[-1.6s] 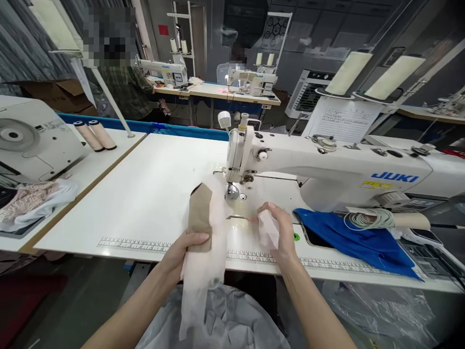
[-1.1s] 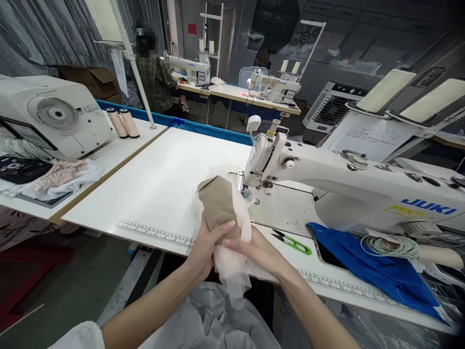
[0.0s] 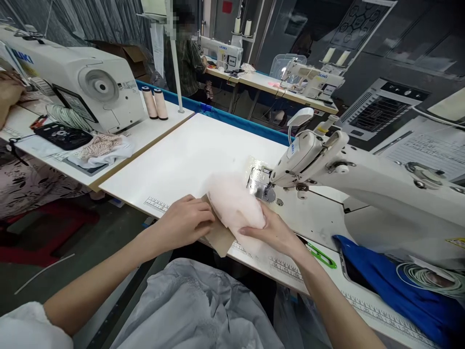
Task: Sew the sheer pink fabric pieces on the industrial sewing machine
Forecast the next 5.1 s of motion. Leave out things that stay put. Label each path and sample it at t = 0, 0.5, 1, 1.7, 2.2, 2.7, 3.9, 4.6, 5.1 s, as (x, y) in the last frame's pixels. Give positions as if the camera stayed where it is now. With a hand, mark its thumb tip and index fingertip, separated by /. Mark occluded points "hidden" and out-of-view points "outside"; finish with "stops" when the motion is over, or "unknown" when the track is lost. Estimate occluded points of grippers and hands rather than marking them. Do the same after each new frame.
stack of sheer pink fabric: (236, 208) (226, 205) (215, 200) (286, 224) (294, 217) (297, 216) stops
brown paper pattern piece: (218, 233) (222, 244) (220, 242) (220, 222) (220, 222) (232, 277) outside outside hidden
left hand: (214, 224)/(214, 224) (223, 230)/(231, 220) (219, 238)/(223, 224) (210, 240)/(224, 212) (208, 241)/(223, 213) (214, 280)/(245, 280) outside outside outside
right hand: (240, 227)/(247, 194) (233, 228)/(243, 196) (243, 219)/(236, 197) (317, 222)/(301, 212) (334, 206)/(306, 191) (408, 303)/(371, 258) outside outside unknown

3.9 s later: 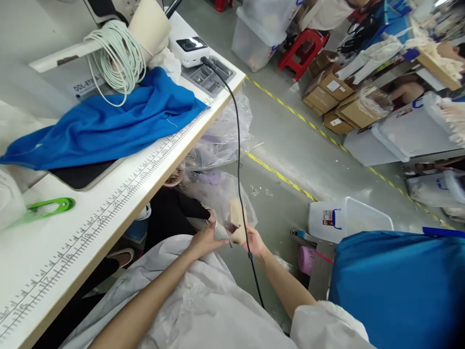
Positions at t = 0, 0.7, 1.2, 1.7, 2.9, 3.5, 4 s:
green thread snips: (47, 207) (47, 207) (47, 207) (47, 207) (47, 207) (81, 210) hidden
clear plastic bag: (225, 202) (226, 204) (231, 203) (231, 197) (190, 214) stops
left hand: (226, 238)/(222, 230) (226, 235)/(222, 242) (226, 246)/(230, 248) (205, 233)/(209, 245) outside unknown

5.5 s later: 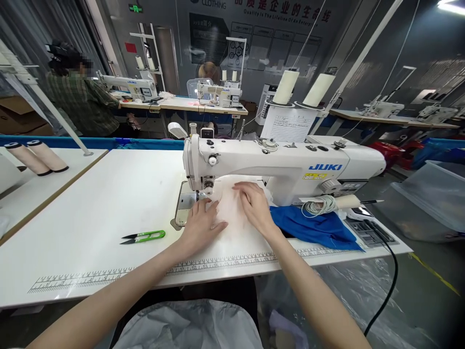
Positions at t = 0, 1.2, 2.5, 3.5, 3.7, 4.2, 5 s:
stack of sheer pink fabric: (231, 204) (235, 215) (244, 214) (250, 223) (247, 219) (234, 221) (229, 222)
left hand: (225, 220)/(219, 202) (226, 194)/(225, 194) unknown
right hand: (242, 193)/(229, 189) (242, 205)/(228, 210) (233, 227)/(227, 213) (267, 191)/(262, 189) (309, 205)/(309, 202) (265, 226)/(257, 221) (254, 205)/(247, 196)

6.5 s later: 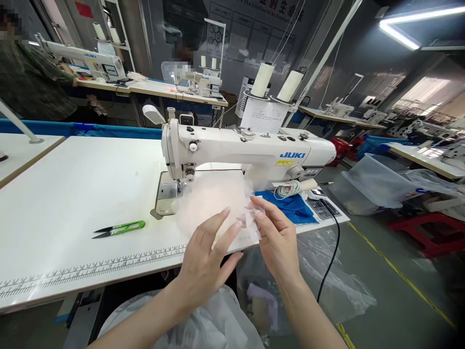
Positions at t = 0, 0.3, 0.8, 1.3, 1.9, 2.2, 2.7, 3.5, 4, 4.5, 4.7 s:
single sheer pink fabric piece: (238, 229) (230, 226) (239, 235) (240, 280) (226, 246) (224, 227) (206, 213) hidden hidden hidden hidden
left hand: (236, 249)/(237, 223) (212, 215)/(221, 228) (217, 236)/(214, 207) (231, 259)/(231, 265) (207, 245)/(206, 253) (209, 225)/(208, 245) (179, 204)/(183, 198) (177, 219)/(184, 222) (189, 214)/(195, 216) (190, 205)/(193, 216) (193, 197)/(200, 206)
right hand: (256, 214)/(254, 200) (249, 216)/(248, 215) (258, 198)/(258, 214) (265, 230)/(254, 219) (241, 215)/(242, 233) (230, 192)/(237, 209) (213, 182)/(212, 181) (201, 226)/(195, 213) (214, 214)/(200, 204) (205, 209)/(195, 198) (193, 216)/(192, 194)

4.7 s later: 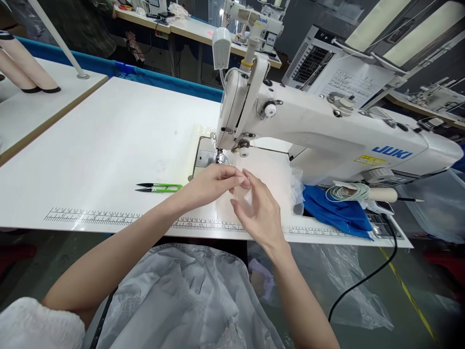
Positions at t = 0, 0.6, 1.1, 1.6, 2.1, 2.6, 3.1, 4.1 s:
stack of sheer pink fabric: (263, 182) (259, 187) (257, 188) (261, 192) (266, 193) (269, 192) stops
left hand: (248, 177)/(251, 188) (225, 188)/(228, 173) (231, 177)/(232, 172) (253, 167)/(243, 179) (243, 176)/(235, 180) (242, 181)/(247, 171) (269, 184)/(278, 178) (248, 189)/(256, 194)
right hand: (238, 197)/(242, 171) (234, 208)/(228, 189) (263, 179)/(254, 178) (273, 177)/(269, 185) (283, 176)/(278, 184) (295, 173)/(287, 177) (295, 178)/(288, 181) (282, 197)/(282, 172)

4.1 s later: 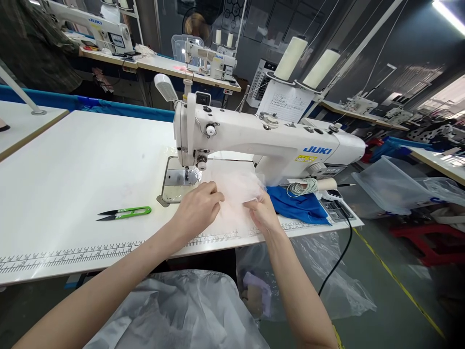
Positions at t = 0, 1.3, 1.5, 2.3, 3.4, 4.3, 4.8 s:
stack of sheer pink fabric: (234, 199) (241, 201) (242, 201) (231, 202) (236, 201) (260, 189) (251, 191)
left hand: (212, 198)/(221, 202) (238, 183)/(241, 186) (232, 182)/(236, 182) (229, 144)/(243, 139) (234, 180)/(233, 185) (248, 181)/(260, 182) (243, 188)/(247, 193)
right hand: (244, 201)/(241, 179) (255, 192)/(245, 179) (259, 189)/(245, 177) (244, 191)/(245, 182) (254, 184)/(245, 182) (274, 173)/(281, 168) (267, 206)/(246, 194)

